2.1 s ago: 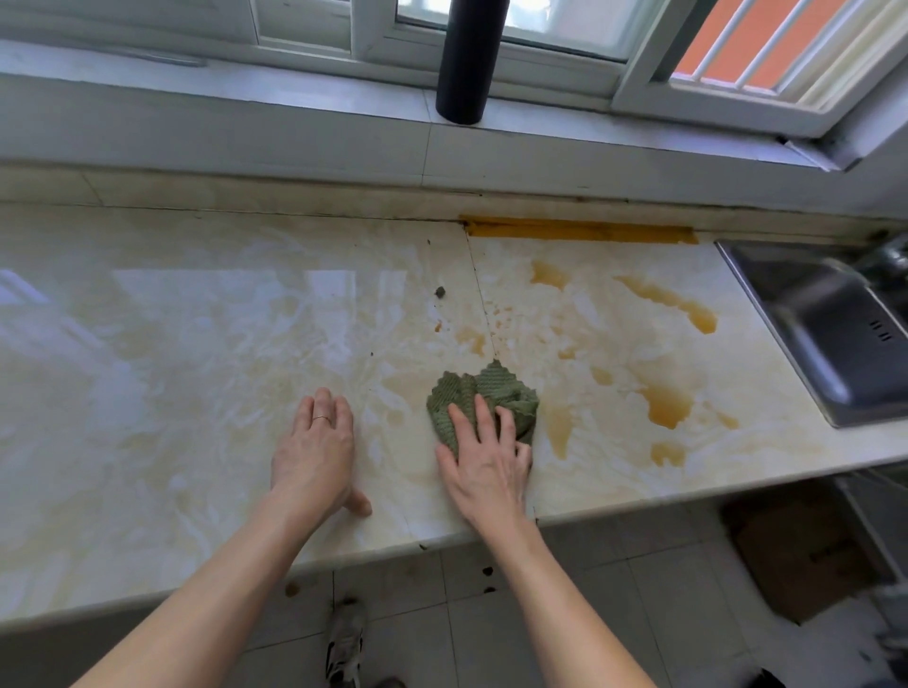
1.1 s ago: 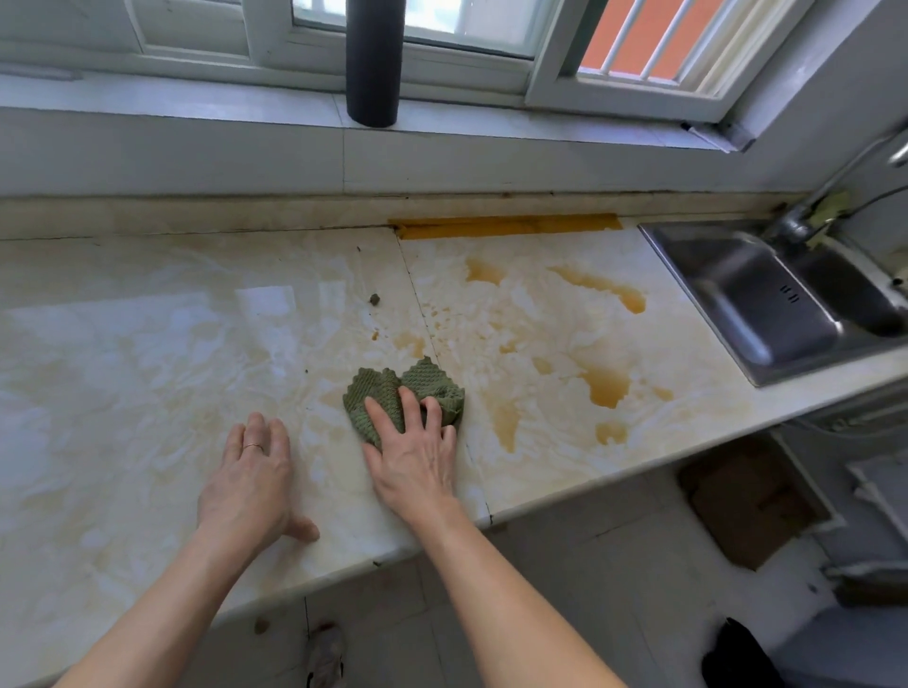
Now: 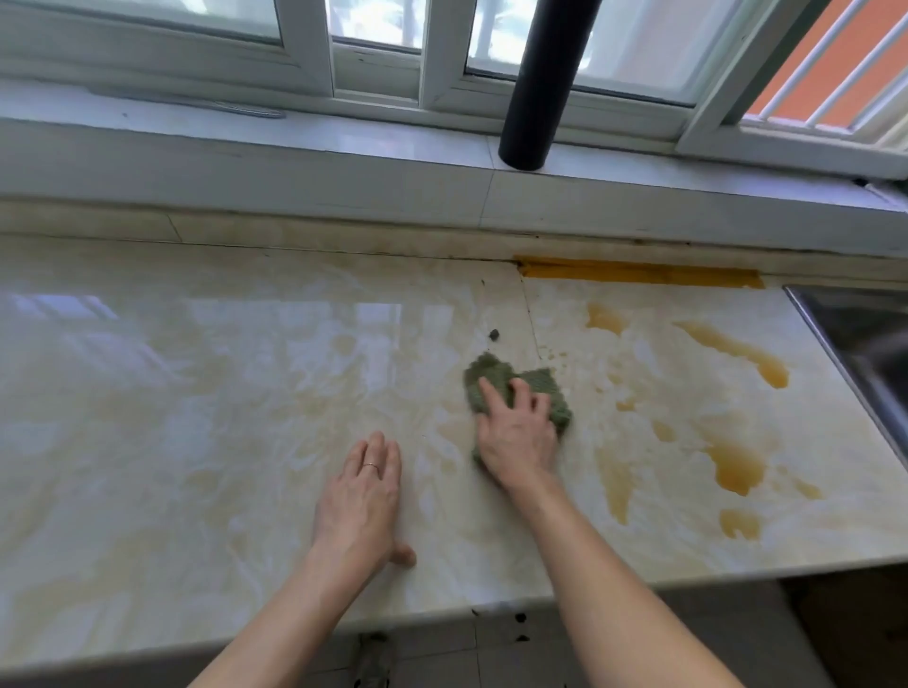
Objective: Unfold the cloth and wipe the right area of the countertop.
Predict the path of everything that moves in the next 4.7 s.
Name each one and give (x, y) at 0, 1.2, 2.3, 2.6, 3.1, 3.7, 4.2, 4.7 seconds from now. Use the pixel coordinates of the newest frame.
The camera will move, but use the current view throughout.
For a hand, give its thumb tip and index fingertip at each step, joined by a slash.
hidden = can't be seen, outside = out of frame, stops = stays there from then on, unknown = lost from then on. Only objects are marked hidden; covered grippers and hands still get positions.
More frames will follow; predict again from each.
green cloth: (515, 400) (518, 368) (524, 331) (449, 304) (542, 311) (557, 319) (537, 348) (536, 378)
small dark crumb: (494, 335) hidden (580, 328) (579, 324) hidden hidden (572, 378) (586, 380)
left hand: (424, 543)/(394, 423) (446, 426)/(404, 334) (441, 415)/(408, 322) (437, 405)/(411, 317) (438, 416)/(410, 319) (460, 408)/(420, 321) stops
right hand: (482, 409)/(489, 372) (483, 376)/(490, 340) (497, 324)/(507, 294) (418, 316)/(413, 286) (516, 293)/(529, 273) (534, 309)/(543, 287) (517, 354)/(510, 316) (518, 403)/(500, 367)

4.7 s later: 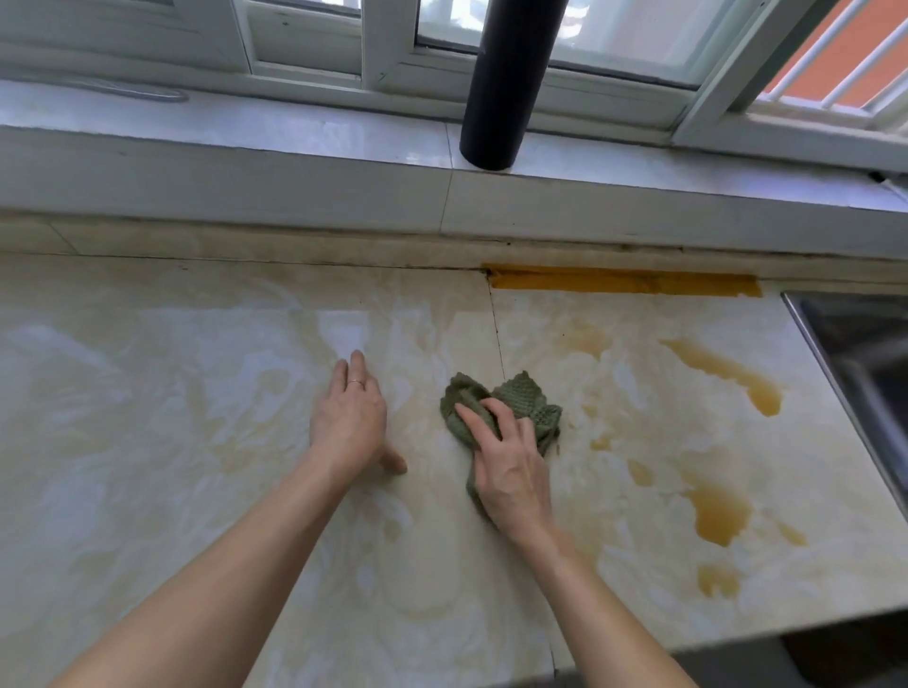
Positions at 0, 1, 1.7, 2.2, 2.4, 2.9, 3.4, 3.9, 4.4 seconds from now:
green cloth: (499, 421) (543, 475) (546, 528) (574, 548) (576, 566) (596, 585) (618, 591) (664, 591) (659, 564)
small dark crumb: (557, 419) (588, 421) stops
left hand: (411, 464)/(361, 358) (474, 600)/(454, 455) (486, 614)/(458, 463) (505, 610)/(484, 490) (508, 603)/(484, 488) (554, 670)/(516, 511) stops
right hand: (478, 449)/(459, 407) (536, 519)/(517, 470) (572, 582)/(539, 531) (595, 602)/(563, 550) (587, 632)/(559, 579) (595, 665)/(578, 606) (602, 667)/(591, 594) (662, 634)/(636, 593) (647, 600)/(626, 551)

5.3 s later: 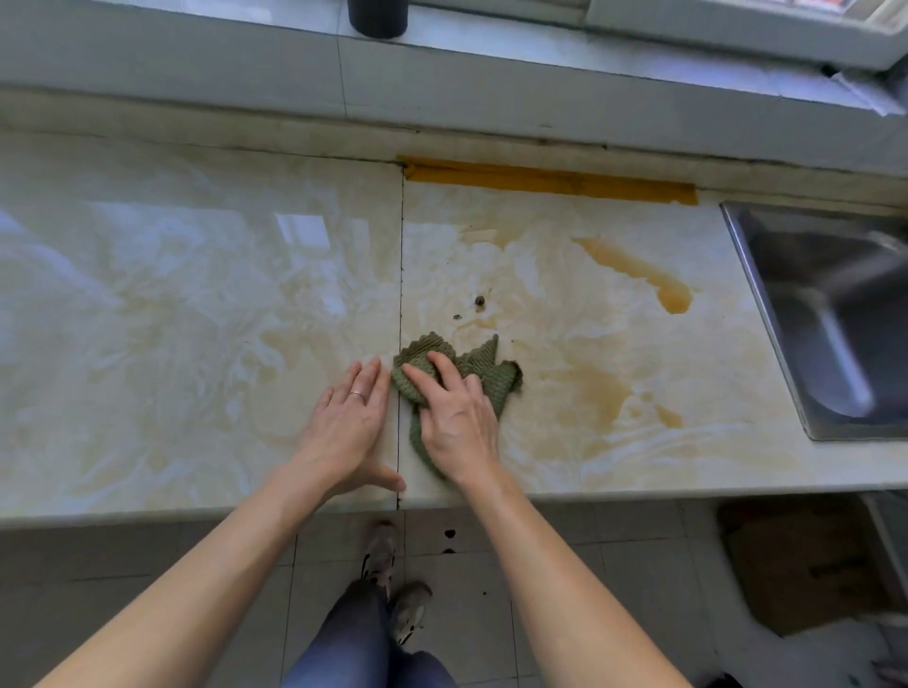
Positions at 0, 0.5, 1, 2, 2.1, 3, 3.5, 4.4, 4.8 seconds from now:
green cloth: (453, 387) (459, 341) (477, 323) (461, 305) (450, 288) (471, 250) (451, 210) (518, 215) (524, 212)
small dark crumb: (480, 301) (451, 290) (536, 256) stops
left hand: (411, 478)/(384, 355) (436, 402)/(403, 301) (431, 399)/(403, 295) (428, 360)/(396, 265) (429, 345)/(398, 253) (443, 300)/(407, 212) (440, 309)/(406, 212) stops
right hand: (429, 399)/(410, 356) (427, 358)/(417, 316) (451, 329)/(446, 290) (434, 322)/(432, 271) (427, 304)/(423, 257) (450, 260)/(441, 214) (418, 218)/(419, 180) (490, 215)/(494, 174) (503, 206)/(505, 170)

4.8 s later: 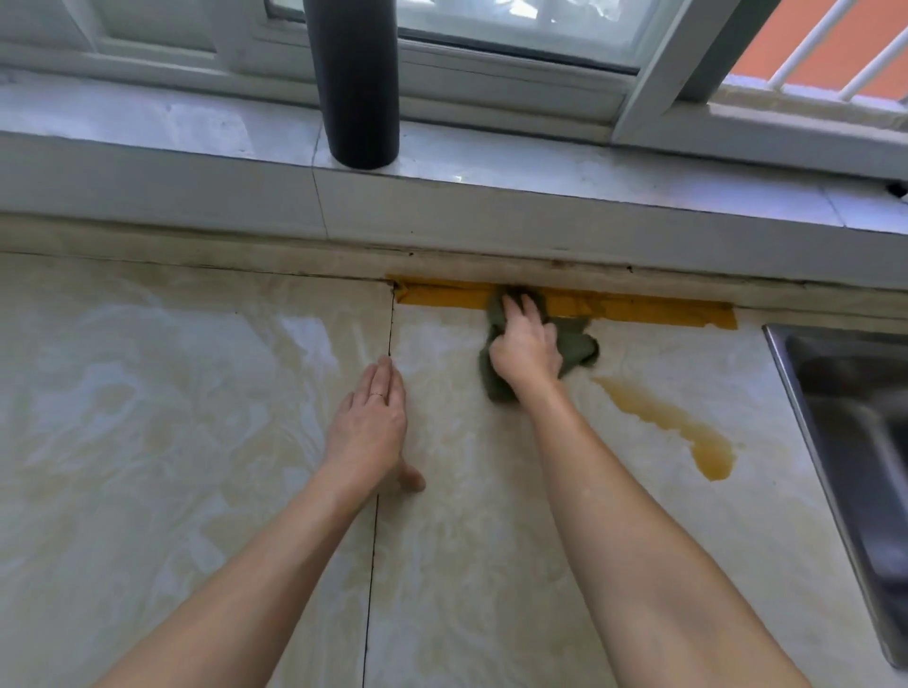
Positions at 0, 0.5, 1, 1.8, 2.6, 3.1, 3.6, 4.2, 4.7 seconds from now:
green cloth: (533, 345) (561, 391) (549, 421) (564, 506) (561, 583) (595, 603) (590, 665) (645, 674) (691, 645)
left hand: (429, 480)/(394, 357) (432, 479)/(395, 355) (434, 482)/(395, 355) (469, 587)/(461, 455) (470, 597)/(458, 464) (492, 637)/(487, 503) outside/(517, 551) outside/(506, 555) outside/(506, 553)
right hand: (509, 338)/(512, 292) (550, 389)/(535, 341) (543, 431)/(516, 385) (562, 534)/(527, 485) (551, 611)/(523, 550) (583, 627)/(559, 560) outside/(549, 640) outside (688, 683)/(638, 636)

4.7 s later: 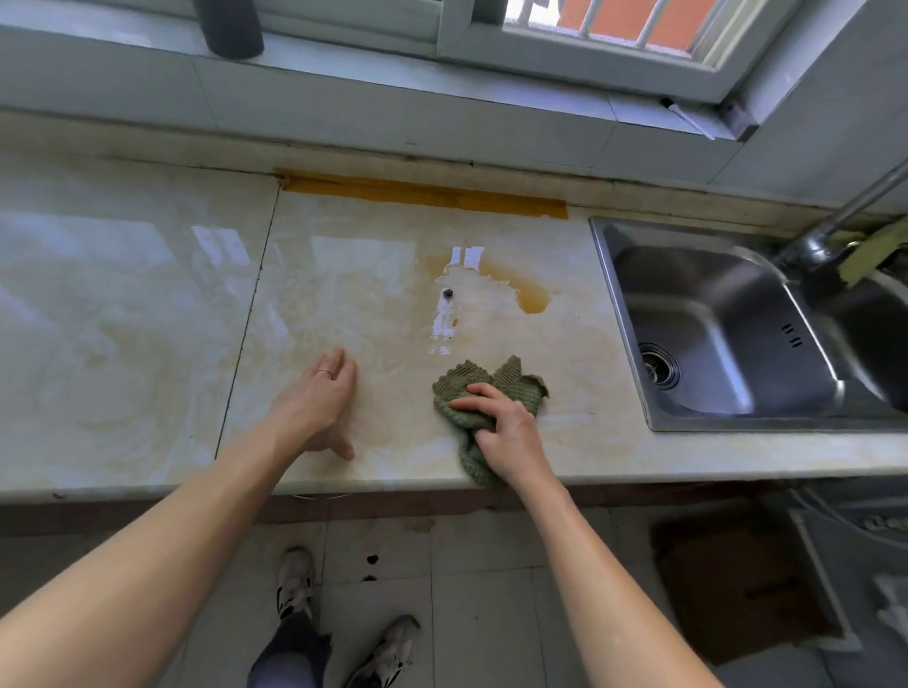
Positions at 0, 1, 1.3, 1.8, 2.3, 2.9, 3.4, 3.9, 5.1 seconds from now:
green cloth: (488, 406) (531, 406) (542, 403) (482, 400) (439, 403) (433, 403) (427, 389) (433, 410) (407, 336)
left hand: (360, 448)/(347, 345) (380, 454)/(350, 346) (380, 456)/(350, 346) (335, 403)/(349, 347) (329, 401)/(348, 344) (334, 405)/(348, 344) (332, 401)/(348, 343) (330, 404)/(347, 342) (363, 349)/(333, 274)
right hand: (487, 435)/(449, 403) (528, 442)/(493, 392) (539, 432)/(505, 385) (476, 435)/(440, 410) (433, 440)/(395, 420) (418, 448)/(382, 413) (401, 428)/(368, 395) (408, 450)/(386, 398) (385, 355)/(373, 312)

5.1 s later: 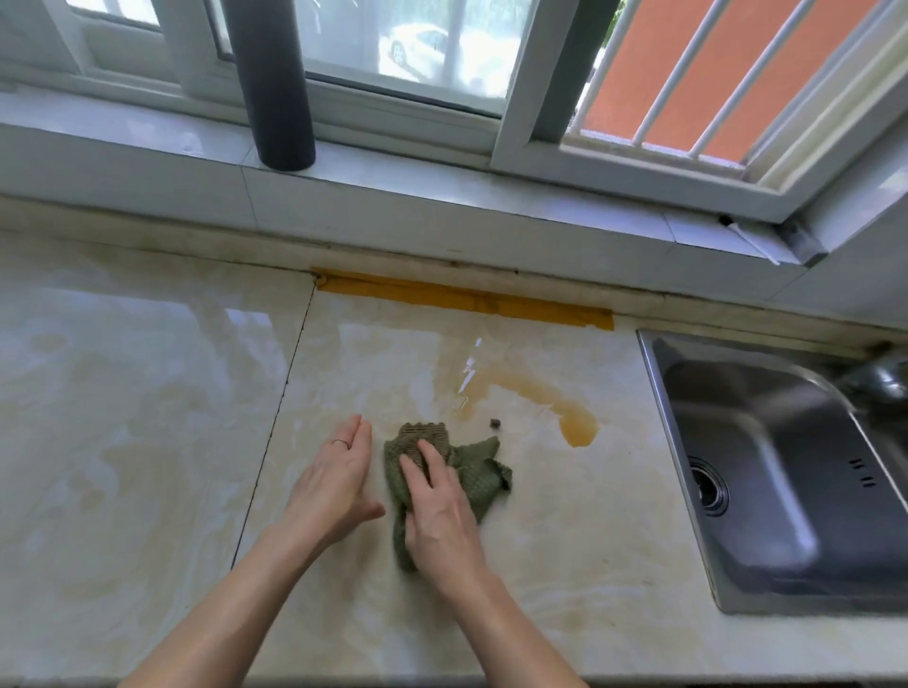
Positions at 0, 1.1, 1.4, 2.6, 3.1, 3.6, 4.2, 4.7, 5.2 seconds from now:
green cloth: (441, 478) (482, 406) (475, 383) (533, 355) (552, 359) (529, 374) (511, 433) (541, 463) (560, 489)
left hand: (392, 495)/(365, 403) (440, 454)/(418, 362) (437, 472)/(422, 364) (450, 459)/(437, 349) (451, 461)/(438, 349) (453, 462)/(438, 350) (458, 467)/(439, 351) stops
right hand: (416, 501)/(405, 445) (464, 407)/(455, 373) (449, 384)/(451, 351) (531, 348)/(527, 321) (551, 351)/(549, 324) (513, 370)/(504, 342) (497, 460)/(476, 421) (533, 492)/(504, 454) (559, 517)/(524, 479)

